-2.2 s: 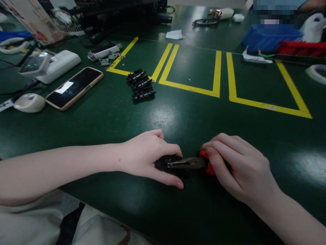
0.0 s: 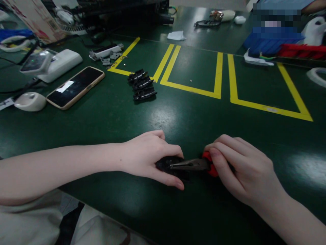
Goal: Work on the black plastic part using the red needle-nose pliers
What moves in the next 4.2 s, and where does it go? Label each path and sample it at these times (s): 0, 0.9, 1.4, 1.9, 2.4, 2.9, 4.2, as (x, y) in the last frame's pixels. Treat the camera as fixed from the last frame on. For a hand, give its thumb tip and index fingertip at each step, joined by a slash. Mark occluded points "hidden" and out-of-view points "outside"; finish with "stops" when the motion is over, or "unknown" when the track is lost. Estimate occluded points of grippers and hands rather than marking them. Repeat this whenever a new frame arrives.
red needle-nose pliers: (207, 163) (206, 163) (207, 164) (209, 164) (208, 164) (210, 163) (222, 172)
right hand: (210, 151)/(206, 156) (210, 150)/(205, 155) (210, 150)/(204, 156) (216, 151)/(205, 153) (216, 152)/(203, 144) (222, 151)/(205, 136) (241, 149)/(223, 139)

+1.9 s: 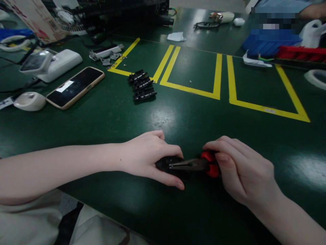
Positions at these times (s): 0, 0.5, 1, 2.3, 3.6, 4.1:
red needle-nose pliers: (208, 164) (207, 164) (209, 163) (221, 172) (221, 149) (222, 150)
black plastic part: (169, 165) (169, 162) (169, 164) (168, 165) (168, 136) (169, 141)
left hand: (187, 188)/(178, 164) (184, 191)/(179, 163) (185, 188)/(178, 163) (179, 190)/(180, 165) (172, 140)/(179, 122) (163, 149)/(183, 121)
right hand: (215, 151)/(204, 153) (215, 152)/(202, 144) (221, 151)/(204, 137) (240, 150)/(222, 139) (231, 127)/(234, 117) (255, 124)/(259, 116)

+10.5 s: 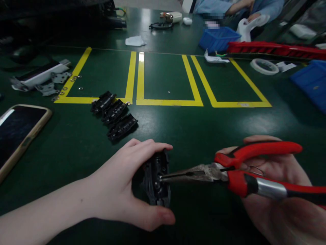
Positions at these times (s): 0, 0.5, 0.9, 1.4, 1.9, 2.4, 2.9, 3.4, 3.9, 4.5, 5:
left hand: (172, 220)/(174, 149) (174, 222)/(172, 150) (175, 220)/(172, 152) (175, 216)/(171, 153) (175, 218)/(171, 153) (175, 219)/(172, 154) (176, 220)/(172, 153) (175, 217)/(172, 153) (176, 216)/(172, 153) stops
right hand: (288, 202)/(253, 142) (282, 195)/(255, 139) (275, 195)/(251, 143) (279, 198)/(255, 141) (280, 192)/(252, 138) (287, 195)/(255, 139) (280, 193)/(251, 139) (284, 192)/(251, 139) (284, 190)/(250, 136) (271, 181)/(244, 136) (272, 185)/(247, 139)

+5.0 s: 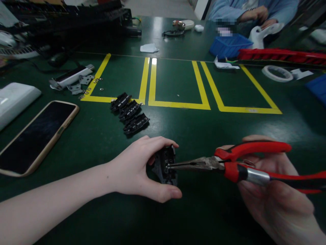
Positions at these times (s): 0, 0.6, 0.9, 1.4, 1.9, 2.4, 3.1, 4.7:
right hand: (263, 173)/(247, 138) (265, 172)/(249, 139) (262, 171)/(246, 140) (261, 170)/(245, 137) (268, 174)/(249, 139) (273, 171)/(247, 138) (267, 170)/(245, 137) (258, 167)/(239, 138)

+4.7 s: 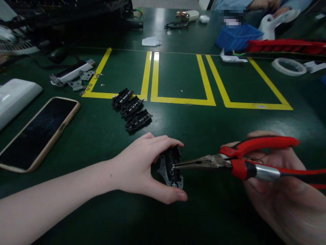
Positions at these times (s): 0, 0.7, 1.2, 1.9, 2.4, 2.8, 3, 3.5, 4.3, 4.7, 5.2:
red needle-nose pliers: (238, 161) (241, 159) (243, 159) (240, 159) (237, 156) (243, 135) (225, 132) (223, 131) (212, 139) (214, 143) (208, 160)
black plastic part: (171, 167) (172, 166) (171, 165) (171, 165) (171, 164) (172, 172) (170, 174) (171, 164) (169, 157) (170, 147) (167, 141)
left hand: (187, 199)/(185, 149) (187, 197)/(185, 147) (185, 196)/(184, 148) (186, 197)/(185, 148) (184, 193)/(185, 143) (176, 196)/(188, 147) (176, 194)/(189, 147) (163, 177)/(189, 139) (169, 165)/(175, 150) (176, 161)/(171, 141) (174, 155)/(169, 134)
right hand: (274, 167)/(249, 136) (278, 168)/(257, 135) (293, 173)/(262, 131) (284, 171)/(253, 133) (281, 166)/(248, 129) (269, 135)/(256, 123) (236, 137)/(239, 112) (229, 144)/(253, 111) (223, 149)/(221, 119) (226, 156)/(222, 133) (226, 177)/(239, 125)

